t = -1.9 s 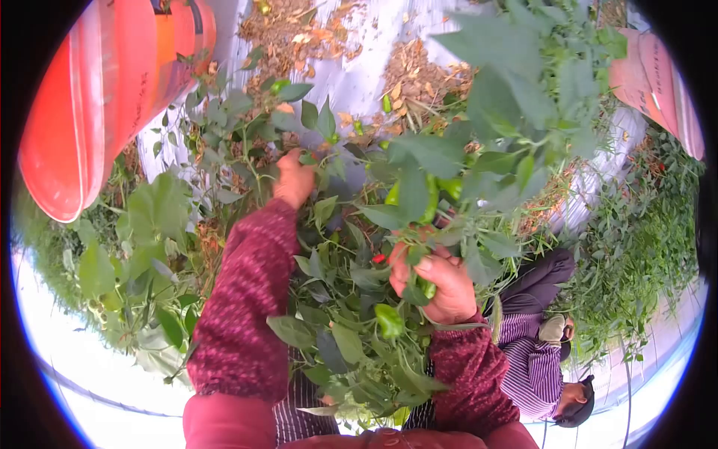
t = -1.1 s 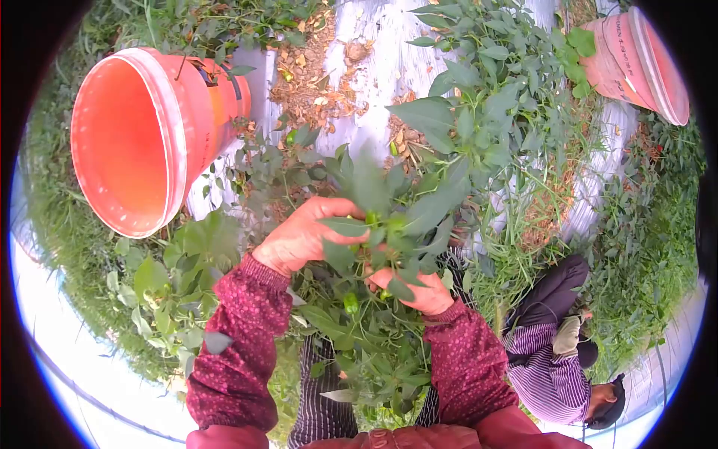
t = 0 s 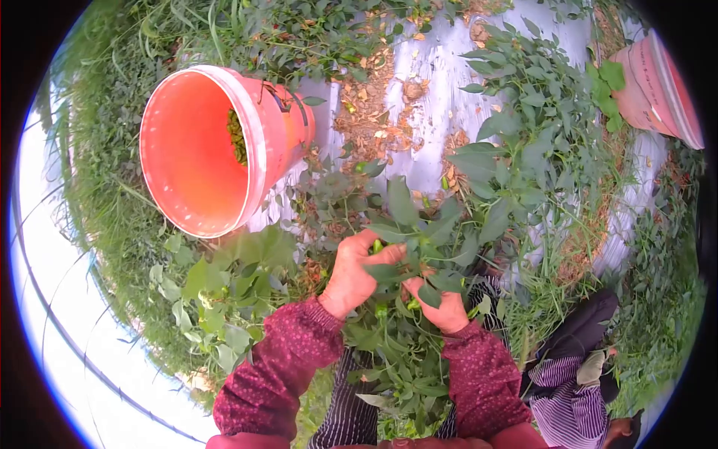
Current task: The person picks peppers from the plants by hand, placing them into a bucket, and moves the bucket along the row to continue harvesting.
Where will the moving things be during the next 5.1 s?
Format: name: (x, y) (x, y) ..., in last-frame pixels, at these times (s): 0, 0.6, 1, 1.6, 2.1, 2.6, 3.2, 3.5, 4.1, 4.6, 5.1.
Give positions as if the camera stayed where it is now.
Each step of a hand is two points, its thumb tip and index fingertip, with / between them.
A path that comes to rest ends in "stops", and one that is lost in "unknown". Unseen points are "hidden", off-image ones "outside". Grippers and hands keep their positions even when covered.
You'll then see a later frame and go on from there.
small handful of green peppers: (377, 246) (211, 150) hidden hidden hidden hidden hidden hidden hidden hidden hidden
handful of green peppers: hidden hidden hidden (439, 282) hidden hidden hidden hidden hidden (449, 298) (475, 266)
left hand: (400, 248)/(401, 237) (185, 171)/(170, 143) (368, 287)/(407, 273) (371, 237)/(389, 227) (371, 341)/(373, 330) (420, 291)/(424, 288) (415, 263)/(425, 260) (448, 278)/(465, 263) (410, 276)/(409, 269) (426, 308)/(423, 296) (419, 294)/(421, 278)
right hand: (407, 283)/(406, 273) (396, 294)/(395, 277) (403, 300)/(398, 283) (440, 255)/(436, 257) (410, 274)/(408, 260) (347, 337)/(344, 321) (342, 342)/(342, 337) (339, 341)/(333, 323) (388, 345)/(381, 336) (449, 294)/(442, 264) (475, 247)/(469, 217)

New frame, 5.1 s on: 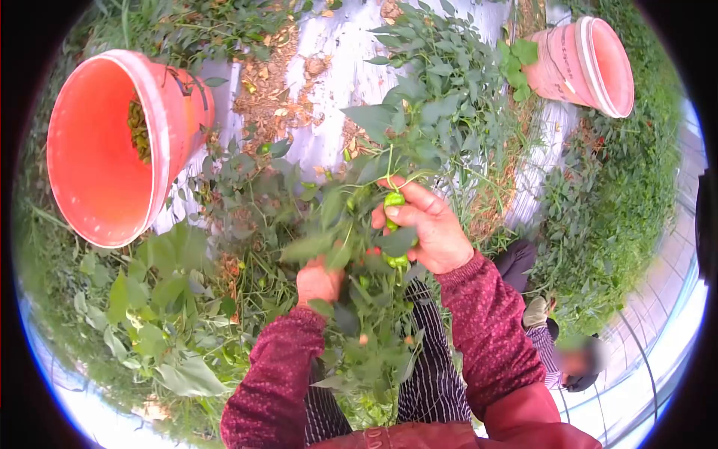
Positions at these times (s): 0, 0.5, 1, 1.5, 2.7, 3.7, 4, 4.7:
handful of green peppers: (394, 228) (294, 232) (172, 236) (79, 238) hidden hidden hidden hidden
left hand: (338, 267)/(337, 251) (317, 272)/(323, 235) (314, 273)/(309, 256) (220, 269)/(212, 249) (389, 195)/(373, 172) (363, 273)/(366, 258) (356, 290)/(360, 277) (346, 311)/(355, 279)
right hand: (392, 209)/(381, 182) (334, 275)/(326, 254) (328, 275)/(329, 261) (67, 260)/(78, 203) (338, 305)/(328, 288) (385, 271)/(390, 262) (376, 328)/(379, 319) (382, 267)/(381, 265)

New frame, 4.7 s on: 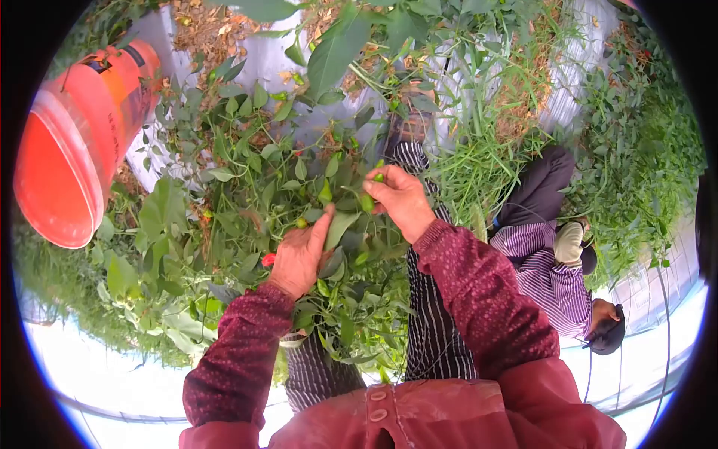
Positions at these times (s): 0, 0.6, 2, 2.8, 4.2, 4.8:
large handful of green peppers: (371, 193) (351, 212) hidden hidden (337, 175) (362, 191)
left hand: (328, 247)/(330, 206) (329, 252)/(328, 238) (300, 177)/(300, 158) (305, 192)/(309, 180) (305, 219)/(312, 203) (304, 218)/(313, 201)
right hand: (367, 186)/(367, 183) (338, 220)/(341, 216) (332, 175)/(328, 165) (328, 214)/(322, 205) (335, 157)/(332, 157) (353, 173)/(348, 180)

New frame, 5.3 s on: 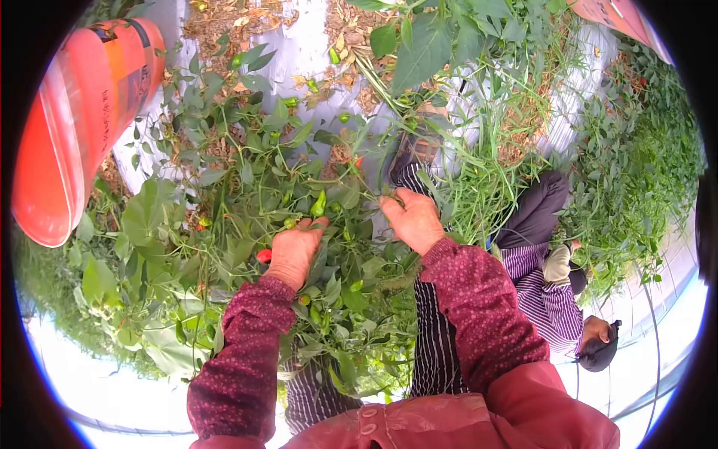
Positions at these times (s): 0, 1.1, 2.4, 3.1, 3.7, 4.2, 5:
large handful of green peppers: hidden hidden (356, 232) (350, 243) (390, 206) (343, 168) (387, 177)
left hand: (317, 242)/(320, 218) (306, 265)/(320, 240) (315, 251)/(316, 232) (345, 273)/(339, 245) (337, 282)/(334, 276) (333, 282)/(328, 280) (339, 277)/(337, 272)
right hand: (379, 200)/(388, 196) (340, 223)/(333, 208) (341, 248)/(344, 239) (348, 252)/(338, 239) (387, 191)/(382, 188) (343, 176)/(347, 170) (387, 159)/(381, 159)

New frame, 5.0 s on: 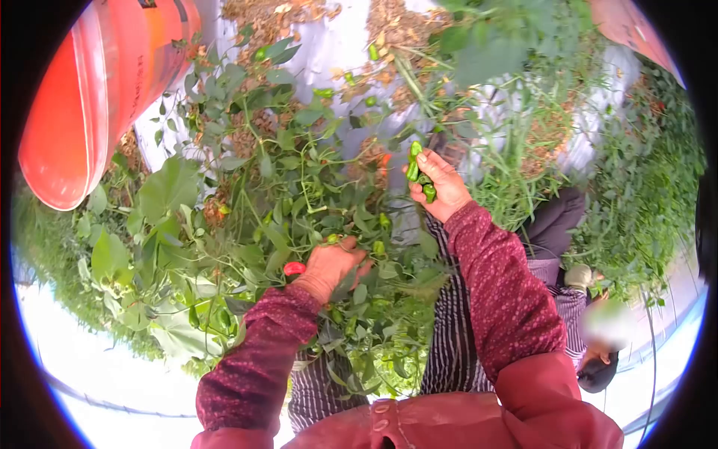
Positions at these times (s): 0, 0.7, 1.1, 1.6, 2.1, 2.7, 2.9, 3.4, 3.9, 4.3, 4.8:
large handful of green peppers: (418, 174) (352, 254) hidden hidden hidden hidden hidden hidden hidden hidden hidden
red pepper: (294, 269) (294, 269) (294, 269) (294, 269) (294, 269) (294, 269) (294, 269) (308, 274) (320, 278) (283, 379) hidden
left hand: (360, 270)/(359, 266) (373, 316)/(381, 286) (300, 319)/(313, 309) (300, 267)/(304, 248) (301, 266)/(305, 251) (306, 287)/(300, 248) (318, 331)/(322, 284) (338, 269)/(340, 266) (325, 277)/(325, 268) (285, 344)/(292, 334) unknown
right hand: (421, 156)/(414, 156) (345, 236)/(334, 227) (304, 310)/(305, 290) (312, 316)/(310, 297) (311, 319)/(310, 300) (315, 320)/(316, 302) (319, 318)/(319, 302) (317, 321)/(315, 315) (320, 317)/(318, 303) (329, 326)/(324, 306) unknown

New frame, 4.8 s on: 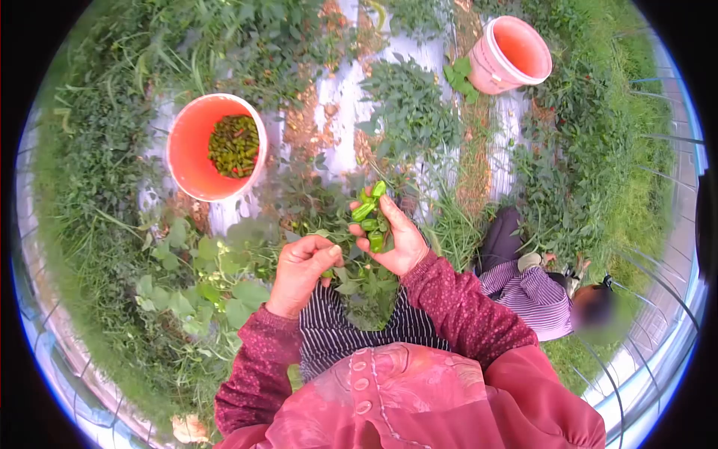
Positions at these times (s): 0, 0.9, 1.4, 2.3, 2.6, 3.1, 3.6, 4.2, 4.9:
large handful of green peppers: (371, 217) (253, 223) hidden hidden hidden hidden hidden hidden hidden
left hand: (335, 250)/(337, 252) (206, 235)/(206, 218) (215, 270)/(219, 265) (459, 83)/(455, 86) (387, 30)/(388, 35) (434, 49)/(432, 53) (440, 84)/(436, 75) (423, 118)/(420, 115) (397, 146)/(403, 143)
right hand: (387, 196)/(369, 194) (249, 198)/(241, 191) (389, 231)/(384, 227) (528, 198)/(522, 199) (522, 151)/(515, 152) (483, 163)/(476, 162) (395, 121)/(392, 119) (440, 123)/(439, 121) (417, 138)/(415, 143)

